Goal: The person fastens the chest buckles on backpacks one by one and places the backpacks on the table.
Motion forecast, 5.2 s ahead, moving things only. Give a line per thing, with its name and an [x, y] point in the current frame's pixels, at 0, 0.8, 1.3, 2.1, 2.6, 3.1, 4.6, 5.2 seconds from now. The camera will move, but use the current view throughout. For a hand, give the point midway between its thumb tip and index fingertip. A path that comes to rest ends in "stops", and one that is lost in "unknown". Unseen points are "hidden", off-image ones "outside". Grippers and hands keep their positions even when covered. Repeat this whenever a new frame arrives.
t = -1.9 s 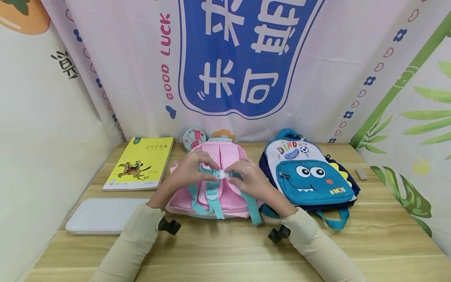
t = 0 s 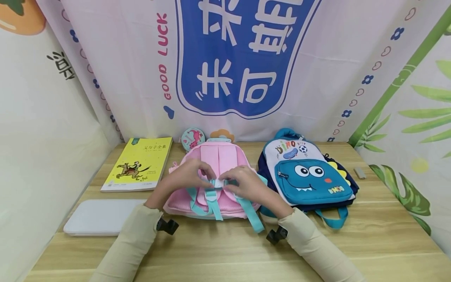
left hand: [208, 184] [207, 187] [210, 182] [232, 170] [256, 170] [276, 178] [281, 188] [281, 189]
right hand: [216, 183] [216, 186] [218, 181] [244, 163] [278, 160] [310, 169] [335, 182] [335, 183]

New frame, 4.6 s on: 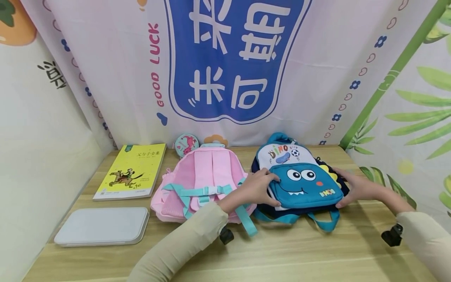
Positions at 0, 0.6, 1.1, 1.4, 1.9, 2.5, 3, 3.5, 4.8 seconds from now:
blue dinosaur backpack: [300, 179] [300, 179] [299, 179] [301, 177] [305, 174] [309, 173] [311, 172] [311, 169] [309, 165]
left hand: [274, 192] [274, 193] [274, 193] [275, 193] [278, 193] [281, 193] [285, 192] [288, 194] [292, 196]
right hand: [326, 185] [327, 186] [328, 182] [332, 176] [336, 162] [337, 152] [334, 146] [330, 140] [305, 132]

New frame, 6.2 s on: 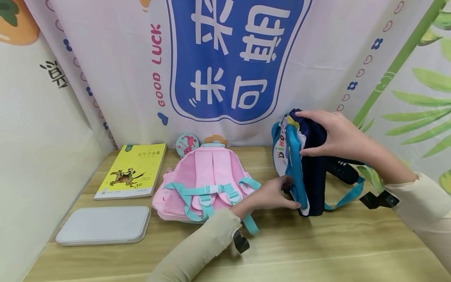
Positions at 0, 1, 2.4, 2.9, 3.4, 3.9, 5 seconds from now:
blue dinosaur backpack: [304, 162] [299, 165] [292, 167] [284, 169] [274, 171] [273, 172] [288, 173]
left hand: [290, 192] [274, 147] [263, 137] [251, 141] [239, 146] [239, 147] [258, 160]
right hand: [291, 134] [282, 140] [287, 143] [299, 144] [310, 143] [299, 163] [305, 189]

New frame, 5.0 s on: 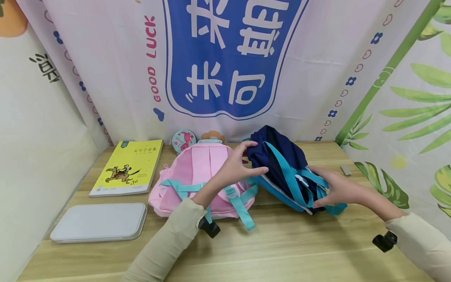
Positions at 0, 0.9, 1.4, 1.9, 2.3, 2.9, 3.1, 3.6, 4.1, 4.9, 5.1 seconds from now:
blue dinosaur backpack: [285, 169] [295, 172] [294, 173] [293, 174] stops
left hand: [255, 156] [263, 173] [261, 178] [263, 181] [266, 191] [262, 192] [263, 192] [268, 184] [286, 177] [295, 180] [297, 179]
right hand: [302, 185] [316, 186] [315, 188] [315, 187] [311, 187] [307, 186] [307, 186] [307, 186] [308, 186] [310, 181] [311, 180]

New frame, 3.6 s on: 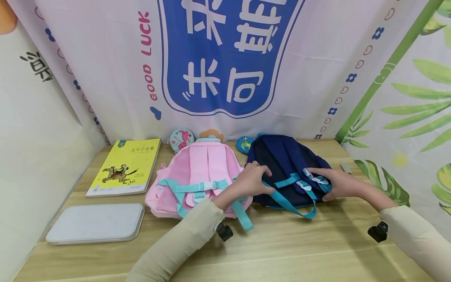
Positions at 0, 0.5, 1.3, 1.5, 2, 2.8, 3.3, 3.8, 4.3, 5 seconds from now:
left hand: [267, 183] [285, 176] [294, 179] [296, 178] [297, 178] [293, 182] [301, 175] [299, 180] [299, 181] [294, 184]
right hand: [307, 185] [307, 185] [309, 180] [310, 179] [310, 180] [313, 178] [315, 176] [315, 179] [313, 183] [313, 183]

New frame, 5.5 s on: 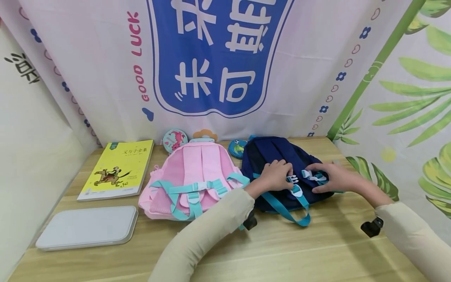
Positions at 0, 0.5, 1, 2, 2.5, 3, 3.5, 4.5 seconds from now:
right hand: [302, 180] [299, 178] [294, 178] [288, 179] stops

